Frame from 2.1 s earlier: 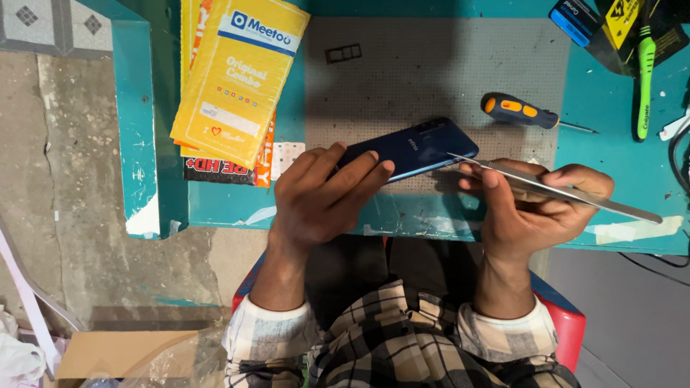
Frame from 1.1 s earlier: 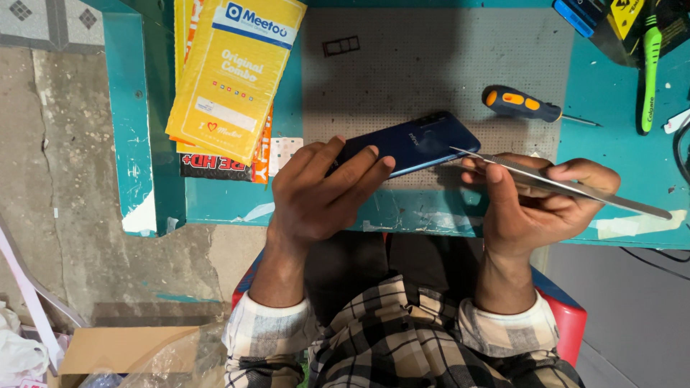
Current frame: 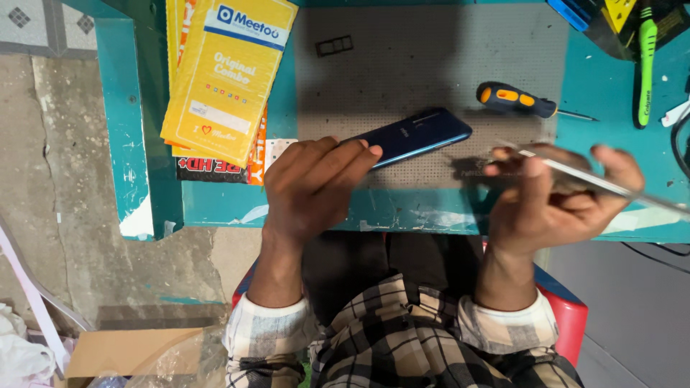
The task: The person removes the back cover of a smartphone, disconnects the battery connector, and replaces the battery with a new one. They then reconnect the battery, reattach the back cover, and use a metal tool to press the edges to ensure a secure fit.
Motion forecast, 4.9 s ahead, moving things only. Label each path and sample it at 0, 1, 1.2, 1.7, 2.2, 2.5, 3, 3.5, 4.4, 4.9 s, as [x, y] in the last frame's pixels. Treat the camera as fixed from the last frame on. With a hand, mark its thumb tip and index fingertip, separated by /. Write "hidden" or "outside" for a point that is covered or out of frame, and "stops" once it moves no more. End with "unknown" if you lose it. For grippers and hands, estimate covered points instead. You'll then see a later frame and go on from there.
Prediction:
dark blue smartphone: [399, 140] [386, 119] [385, 116] [382, 110] [422, 134] [414, 143] [405, 148] [401, 148] [399, 153] [420, 155]
metal tweezers: [588, 180] [542, 86] [552, 71] [570, 84] stops
left hand: [356, 163]/[372, 151] [360, 141]/[341, 113] [359, 139]/[340, 111] [344, 135]/[327, 116] [403, 163]/[389, 164] [391, 154]/[393, 153] [380, 153]/[392, 129] [378, 150]/[390, 130] [432, 225]/[357, 97] [440, 222]/[396, 98]
right hand: [543, 150]/[600, 146] [537, 114]/[562, 99] [544, 93]/[576, 81] [432, 153]/[443, 110] [446, 158]/[462, 110] [439, 167]/[463, 129] [425, 175]/[455, 145] [419, 177]/[453, 158] [411, 205]/[429, 175] [424, 210]/[436, 135]

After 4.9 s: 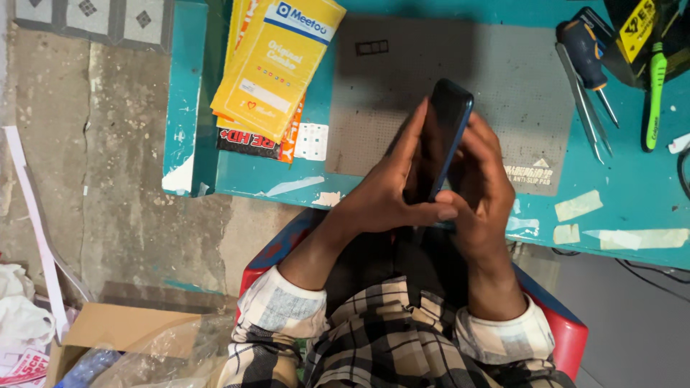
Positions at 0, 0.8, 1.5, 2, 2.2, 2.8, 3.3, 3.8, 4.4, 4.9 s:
dark blue smartphone: [439, 151] [453, 155] stops
right hand: [437, 198]/[455, 135] [463, 187]/[477, 112] [462, 184]/[468, 114] [464, 187]/[474, 114] stops

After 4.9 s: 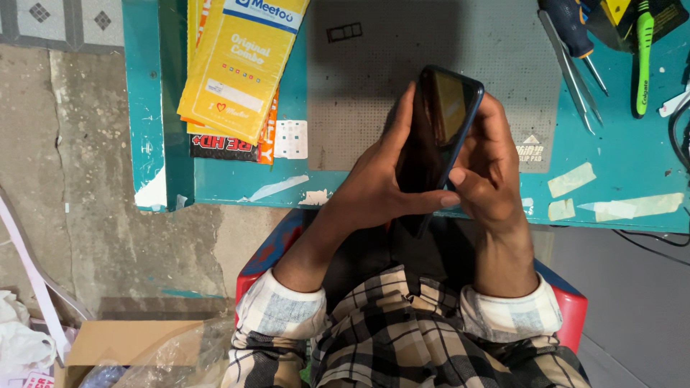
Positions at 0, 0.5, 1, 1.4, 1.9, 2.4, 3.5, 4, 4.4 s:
dark blue smartphone: [439, 143] [440, 145] [439, 146] [439, 146] [438, 146] [431, 141] [423, 145] [409, 135] [427, 132]
left hand: [451, 203]/[412, 82] [454, 204]/[413, 80] [454, 205]/[415, 81] [455, 204]/[414, 82] [452, 204]/[413, 84] [446, 198]/[410, 80] [444, 195]/[403, 79] [433, 179]/[377, 80] [419, 163]/[382, 85]
right hand: [453, 171]/[459, 98] [454, 174]/[461, 98] [455, 174]/[462, 99] [456, 174]/[462, 98] [455, 176]/[462, 97] [446, 168]/[451, 89] [445, 164]/[440, 97] [436, 155]/[423, 117] [471, 135]/[435, 111]

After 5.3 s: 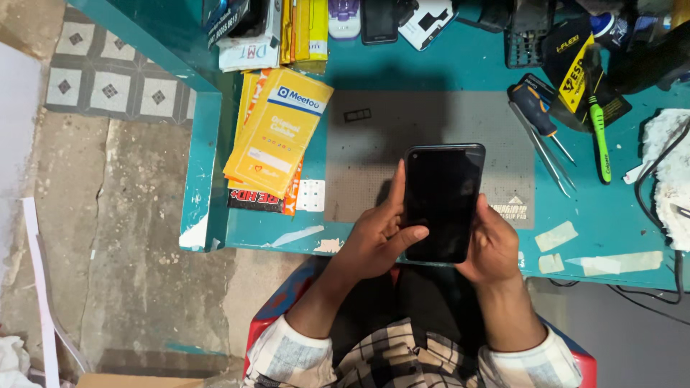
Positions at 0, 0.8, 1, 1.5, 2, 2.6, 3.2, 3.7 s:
dark blue smartphone: [441, 203] [451, 205] [452, 207] [453, 231] [453, 235] [455, 217] [461, 195] [439, 203]
left hand: [421, 230]/[399, 164] [418, 233]/[410, 194] [416, 227]/[411, 197] [430, 244]/[431, 218] [444, 252]/[442, 233] [430, 225]/[438, 217] [419, 217]/[419, 189] [396, 212]/[398, 200]
right hand: [485, 197]/[444, 184] [482, 217]/[440, 199] [478, 217]/[444, 202] [484, 234]/[480, 204] [481, 233]/[483, 227] [482, 212]/[475, 209] [475, 199]/[474, 192] [471, 196]/[487, 169]

